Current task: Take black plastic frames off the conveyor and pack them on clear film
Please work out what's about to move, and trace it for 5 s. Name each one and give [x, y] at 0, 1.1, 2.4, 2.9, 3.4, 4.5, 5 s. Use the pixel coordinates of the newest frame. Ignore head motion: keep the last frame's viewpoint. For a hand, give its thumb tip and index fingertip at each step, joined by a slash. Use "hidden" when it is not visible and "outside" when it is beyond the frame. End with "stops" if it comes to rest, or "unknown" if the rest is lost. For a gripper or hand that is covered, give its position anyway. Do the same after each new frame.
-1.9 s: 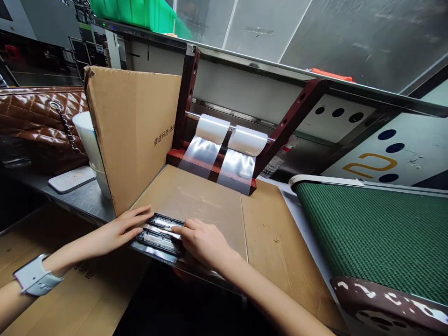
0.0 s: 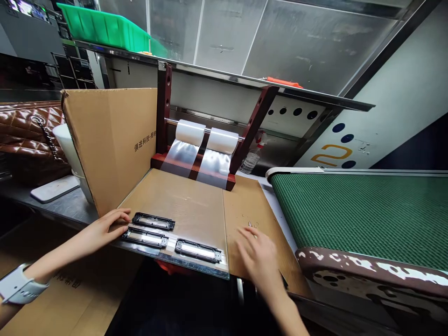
black plastic frame: [145, 238] [153, 260] [154, 285] [171, 325] [172, 309] hidden hidden
left hand: [129, 226]/[128, 224] [142, 268]/[146, 260] [141, 278]/[148, 260] unknown
right hand: [241, 244]/[236, 232] [164, 277]/[172, 270] [164, 323]/[181, 300] [182, 291]/[164, 291] [175, 285]/[172, 275] [129, 300]/[135, 301] [145, 302]/[148, 302]

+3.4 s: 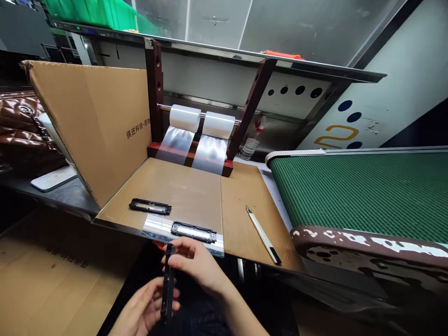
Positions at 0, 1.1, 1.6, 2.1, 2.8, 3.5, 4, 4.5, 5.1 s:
left hand: [153, 280]/[169, 279] outside outside outside outside outside [60, 312]/[63, 295] [168, 236]/[172, 216] [126, 218]/[129, 208]
right hand: [167, 261]/[167, 253] [128, 276]/[136, 278] [144, 278]/[149, 279] unknown

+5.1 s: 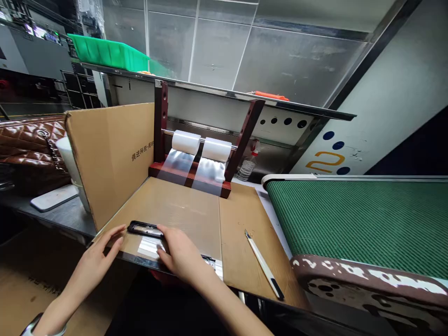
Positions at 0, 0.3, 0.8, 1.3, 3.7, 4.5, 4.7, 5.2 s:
black plastic frame: [147, 230] [146, 230] [148, 227] [139, 240] hidden hidden [131, 254] [131, 254]
black plastic frame: hidden hidden hidden hidden [355, 39] [268, 163] [227, 253] [226, 292]
left hand: [123, 241]/[126, 229] [125, 237]/[132, 219] [135, 226]/[138, 211] [125, 237]/[130, 219] unknown
right hand: [162, 254]/[158, 228] [160, 245]/[158, 220] [162, 235]/[161, 214] [157, 245]/[155, 221] [401, 81]/[412, 48] [277, 181]/[275, 157] [251, 245]/[244, 228] [249, 289]/[241, 265]

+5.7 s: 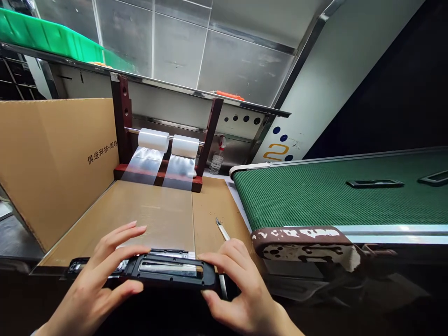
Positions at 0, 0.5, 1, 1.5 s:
black plastic frame: [170, 272] [163, 282] [130, 268] [127, 268]
left hand: [138, 277]/[147, 252] [135, 298]/[148, 247] [156, 283]/[163, 260] [143, 275]/[147, 255]
right hand: [208, 281]/[200, 259] [204, 296]/[194, 270] [213, 247]/[209, 241] [226, 237]/[223, 224]

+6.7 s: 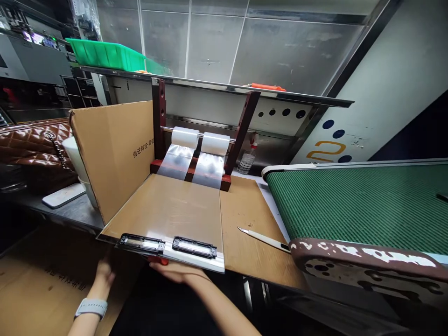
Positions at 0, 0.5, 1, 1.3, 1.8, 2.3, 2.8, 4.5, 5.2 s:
black plastic frame: hidden hidden [103, 265] [112, 288] [200, 272] [200, 279] [202, 281] [206, 285] [199, 231]

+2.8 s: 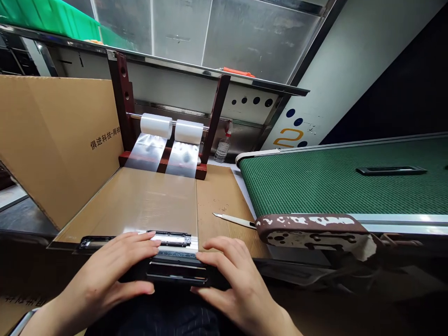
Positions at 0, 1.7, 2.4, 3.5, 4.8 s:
black plastic frame: [171, 271] [177, 273] [175, 221] [172, 221] hidden
right hand: [196, 278]/[199, 258] [197, 298]/[197, 289] [187, 230]/[186, 218] [185, 229]/[187, 212] [362, 164]/[379, 160]

